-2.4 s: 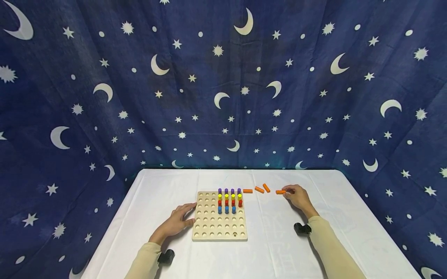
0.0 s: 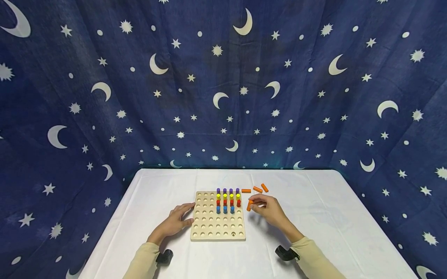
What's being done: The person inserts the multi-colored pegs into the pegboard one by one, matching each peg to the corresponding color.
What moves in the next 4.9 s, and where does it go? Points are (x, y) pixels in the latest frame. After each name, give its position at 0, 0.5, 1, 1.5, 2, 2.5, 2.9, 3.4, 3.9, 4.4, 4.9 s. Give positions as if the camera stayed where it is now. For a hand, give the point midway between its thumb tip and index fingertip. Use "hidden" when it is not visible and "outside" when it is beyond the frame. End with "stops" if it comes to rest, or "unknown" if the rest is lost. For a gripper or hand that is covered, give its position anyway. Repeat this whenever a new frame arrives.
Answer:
orange peg: (250, 205) (242, 207) (233, 207) (223, 212) (219, 215) stops
right hand: (251, 205) (243, 207) (234, 208) (223, 212) (219, 216) (219, 217) (222, 214) (231, 198) (248, 182) (258, 177) (265, 180)

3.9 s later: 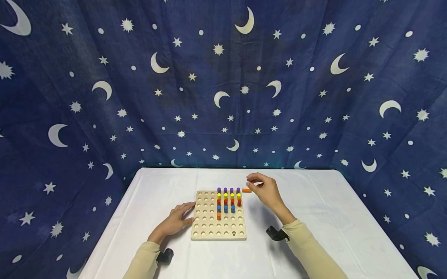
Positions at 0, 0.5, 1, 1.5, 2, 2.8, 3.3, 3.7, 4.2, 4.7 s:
orange peg: (266, 188) (266, 188) (266, 188) (265, 187) (265, 187) (270, 189) (268, 190) (266, 190) (258, 194) (249, 202)
right hand: (248, 182) (259, 177) (266, 180) (269, 187) (269, 190) (273, 189) (270, 190) (268, 189) (260, 193) (251, 203)

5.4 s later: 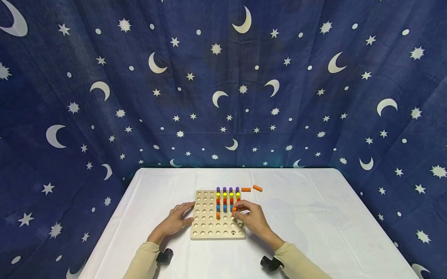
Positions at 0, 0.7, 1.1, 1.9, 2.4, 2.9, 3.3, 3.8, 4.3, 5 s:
orange peg: (235, 210) (226, 214) stops
right hand: (235, 212) (226, 215) (226, 215) (231, 207) (244, 190) (255, 182) (261, 182) (263, 185) (262, 189) (264, 189)

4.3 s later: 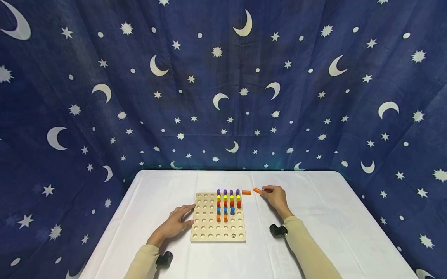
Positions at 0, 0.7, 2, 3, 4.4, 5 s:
orange peg: (258, 191) (260, 190) (262, 195) (248, 207) (233, 217) (233, 218)
right hand: (263, 192) (265, 192) (263, 193) (248, 210) (233, 219) (241, 209)

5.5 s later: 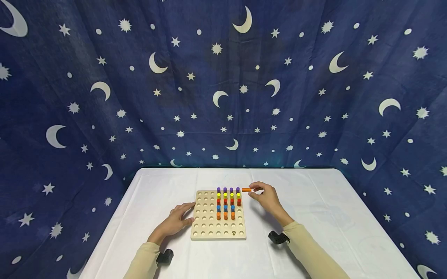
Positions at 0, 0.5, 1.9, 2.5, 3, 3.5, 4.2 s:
orange peg: (247, 190) (247, 190) (248, 189) (251, 192) (251, 194) (248, 199) (242, 211)
right hand: (251, 191) (253, 189) (254, 191) (255, 190) (254, 193) (250, 198) (244, 211)

